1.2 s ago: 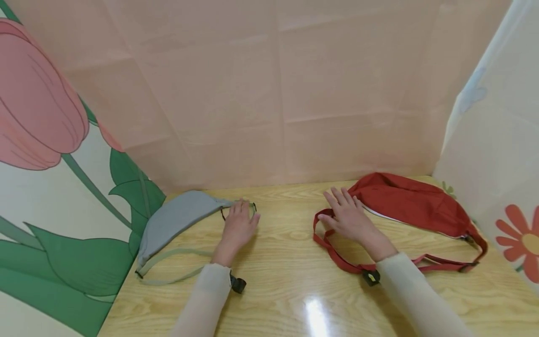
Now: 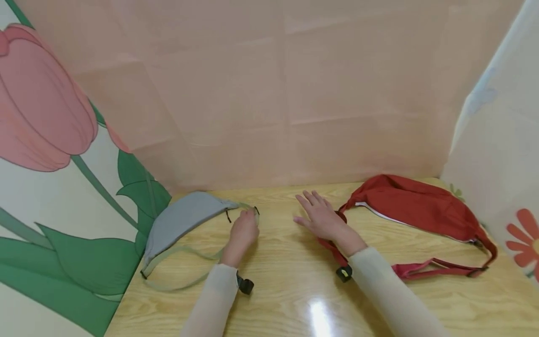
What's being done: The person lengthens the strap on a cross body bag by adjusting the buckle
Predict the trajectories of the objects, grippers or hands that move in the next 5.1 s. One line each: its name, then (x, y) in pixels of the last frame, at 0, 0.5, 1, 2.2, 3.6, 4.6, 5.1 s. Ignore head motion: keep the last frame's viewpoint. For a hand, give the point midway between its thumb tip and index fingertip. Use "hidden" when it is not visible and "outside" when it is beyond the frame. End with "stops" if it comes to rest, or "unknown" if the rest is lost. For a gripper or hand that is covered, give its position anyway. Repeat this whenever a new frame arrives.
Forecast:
gray cross body bag with light green strap: (180, 219) (183, 221) (183, 223) (200, 221) (202, 224) stops
left hand: (263, 219) (260, 222) (257, 223) (264, 224) (262, 228) stops
right hand: (306, 207) (284, 211) (259, 223) (276, 221) (268, 227) stops

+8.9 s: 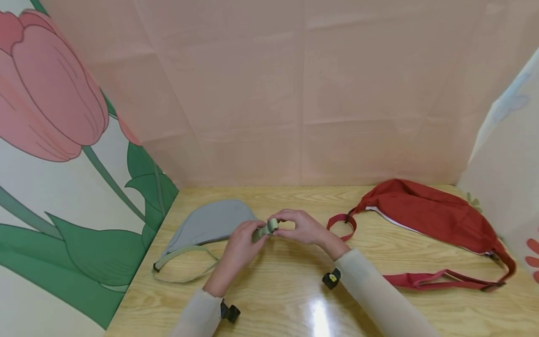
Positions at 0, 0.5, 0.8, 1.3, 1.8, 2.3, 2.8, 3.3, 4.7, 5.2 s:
right hand: (280, 229) (281, 228) (282, 228) (283, 228) (282, 229) (281, 227) (282, 226) (287, 223) stops

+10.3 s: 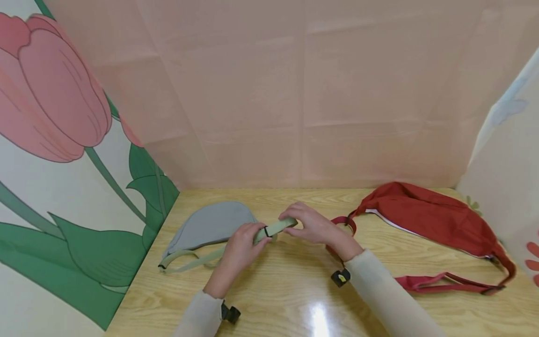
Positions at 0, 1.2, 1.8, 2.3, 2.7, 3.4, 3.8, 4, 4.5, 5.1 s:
right hand: (291, 226) (289, 228) (292, 228) (287, 232) (287, 234) (291, 233) (285, 234) stops

